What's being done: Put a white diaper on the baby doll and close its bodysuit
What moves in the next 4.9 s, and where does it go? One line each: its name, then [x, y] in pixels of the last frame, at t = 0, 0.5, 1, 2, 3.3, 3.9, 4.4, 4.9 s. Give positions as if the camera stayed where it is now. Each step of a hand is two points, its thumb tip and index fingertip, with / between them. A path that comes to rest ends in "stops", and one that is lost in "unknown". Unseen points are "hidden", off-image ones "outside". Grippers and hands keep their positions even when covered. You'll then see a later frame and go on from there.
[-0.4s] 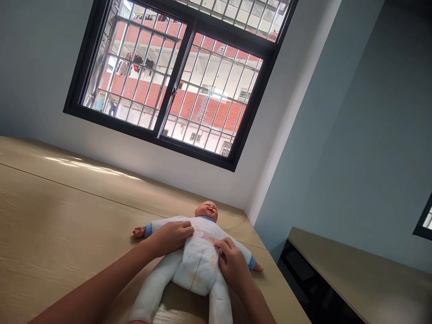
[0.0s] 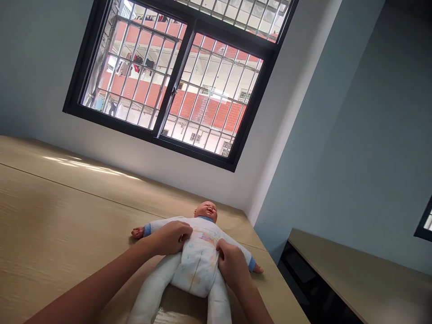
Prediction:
left hand: [181, 239]/[184, 243] [186, 234]/[188, 237] [178, 238]/[179, 237] [195, 245]/[190, 242] [188, 293]/[203, 233] [188, 232]/[186, 235] unknown
right hand: [225, 256]/[217, 254] [222, 254]/[217, 252] [222, 256]/[221, 259] [213, 257]/[211, 254] [196, 284]/[209, 241] [219, 248]/[218, 249] [209, 241]/[214, 254] [215, 242]/[216, 250]

